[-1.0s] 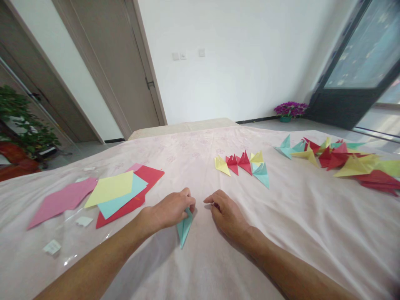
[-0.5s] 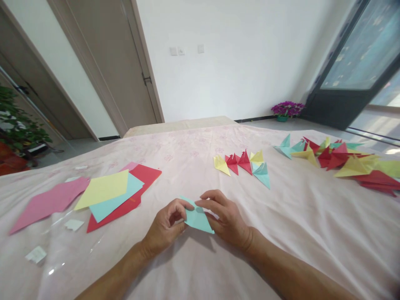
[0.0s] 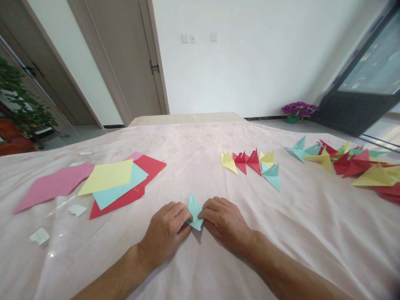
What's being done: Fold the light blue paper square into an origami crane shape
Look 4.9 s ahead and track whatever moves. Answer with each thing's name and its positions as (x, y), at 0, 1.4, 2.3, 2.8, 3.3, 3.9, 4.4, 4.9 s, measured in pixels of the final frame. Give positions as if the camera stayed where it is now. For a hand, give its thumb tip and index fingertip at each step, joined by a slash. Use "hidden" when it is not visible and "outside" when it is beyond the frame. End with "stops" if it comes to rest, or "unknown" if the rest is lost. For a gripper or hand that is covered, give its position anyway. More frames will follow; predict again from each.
light blue origami crane: (196, 213) (195, 208) (195, 207) (195, 207) (195, 207) (195, 210) (198, 223) (177, 196)
left hand: (190, 222)/(190, 225) (191, 217)/(186, 221) (191, 212)/(185, 215) (192, 213)/(195, 208) (190, 214)/(196, 203) (182, 205)/(187, 202) (195, 222)/(192, 213) (172, 193)/(168, 196)
right hand: (201, 217)/(201, 221) (202, 214)/(207, 221) (204, 212)/(207, 214) (201, 214)/(201, 216) (201, 213)/(199, 213) (213, 200)/(206, 199) (207, 217)/(202, 210) (214, 204)/(211, 201)

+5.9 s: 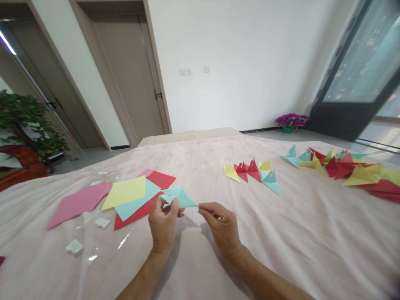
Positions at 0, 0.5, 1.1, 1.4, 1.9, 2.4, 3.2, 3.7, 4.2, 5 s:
light blue origami crane: (181, 198) (183, 199) (184, 199) (188, 201) (193, 209) (204, 224) (203, 217) (202, 217) (201, 218) (192, 203)
left hand: (177, 197)/(173, 202) (180, 199)/(176, 202) (182, 198)/(178, 202) (185, 200)/(181, 204) (192, 203)/(189, 205) (205, 214)/(202, 215) (201, 213)/(204, 215) (200, 217)/(204, 212) (200, 218)/(200, 211) (195, 205)/(191, 200)
right hand: (201, 209)/(199, 208) (201, 208)/(199, 206) (199, 207)/(198, 208) (200, 210)/(201, 216) (205, 210)/(203, 214) (204, 210)/(203, 208) (205, 211)/(203, 211) (210, 217)/(205, 216) (218, 211)/(207, 208) (207, 202)/(207, 189)

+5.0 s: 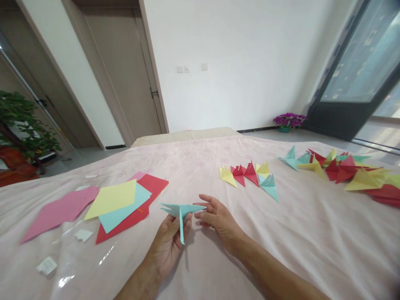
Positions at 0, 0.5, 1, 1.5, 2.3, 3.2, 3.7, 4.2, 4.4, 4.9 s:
light blue origami crane: (182, 213) (195, 215) (191, 249) (197, 249) (202, 252) (203, 261) (203, 249) (201, 219) (203, 215) (204, 225)
left hand: (185, 216)/(181, 210) (195, 230)/(200, 257) (200, 218)/(199, 220) (200, 215)/(198, 223) (204, 219)/(201, 224) (207, 223)/(202, 233) (198, 218)/(196, 223) (192, 227)/(199, 231) (195, 236)/(203, 237) (185, 223)/(186, 214)
right hand: (199, 213)/(199, 197) (209, 207)/(206, 189) (204, 226)/(194, 197) (201, 214)/(203, 221) (199, 216)/(203, 222) (200, 220)/(202, 226) (211, 204)/(204, 213) (205, 204)/(206, 224) (206, 206)/(209, 216) (208, 220)/(204, 220)

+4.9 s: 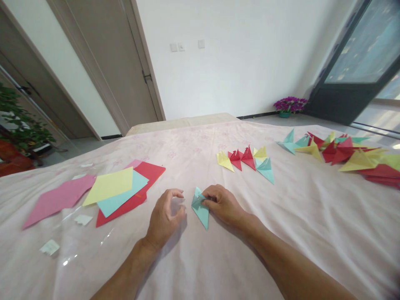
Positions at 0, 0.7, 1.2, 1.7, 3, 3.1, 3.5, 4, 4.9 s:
left hand: (182, 205)/(183, 198) (203, 224)/(198, 190) (191, 194)/(198, 187) (197, 187)/(199, 184) (196, 188)/(195, 193) (198, 189)/(196, 192) (199, 187)/(200, 190) (201, 189)/(201, 194) (202, 189)/(202, 194)
right hand: (205, 203)/(201, 203) (206, 209)/(200, 207) (205, 209)/(199, 207) (206, 209)/(201, 207) (207, 208)/(202, 205) (208, 208)/(202, 205) (213, 190)/(205, 185) (205, 189)/(201, 187) (203, 187)/(203, 190)

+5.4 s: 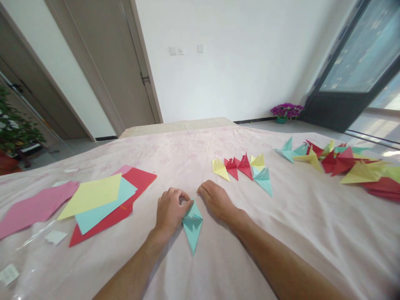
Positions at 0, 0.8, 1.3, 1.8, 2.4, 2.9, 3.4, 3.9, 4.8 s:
light blue origami crane: (193, 225) (192, 223) (192, 222) (183, 215) (182, 208) (181, 217) (185, 219) stops
left hand: (190, 200)/(188, 201) (165, 192)/(177, 193) (188, 224)/(187, 225) (172, 212)/(172, 204) (183, 220)/(176, 214) (174, 214)/(171, 218) (180, 212)/(179, 221) (181, 213)/(180, 220) (176, 211)/(179, 211)
right hand: (201, 189)/(200, 196) (208, 194)/(204, 190) (199, 228)/(197, 220) (191, 210)/(191, 211) (199, 197)/(190, 192) (193, 213)/(194, 216) (185, 213)/(185, 213) (185, 212)/(184, 213) (182, 207)/(184, 208)

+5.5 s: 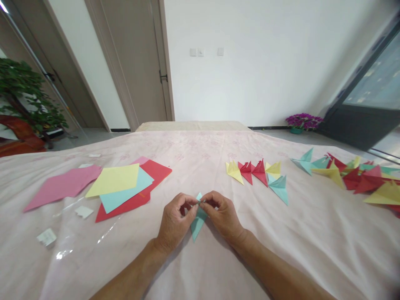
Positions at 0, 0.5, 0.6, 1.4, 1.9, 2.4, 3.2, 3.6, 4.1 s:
left hand: (197, 205)/(197, 204) (198, 199)/(194, 206) (196, 198)/(195, 205) (196, 200)/(196, 207) (195, 200)/(195, 204) (195, 195)/(197, 204) (195, 202)/(196, 204) stops

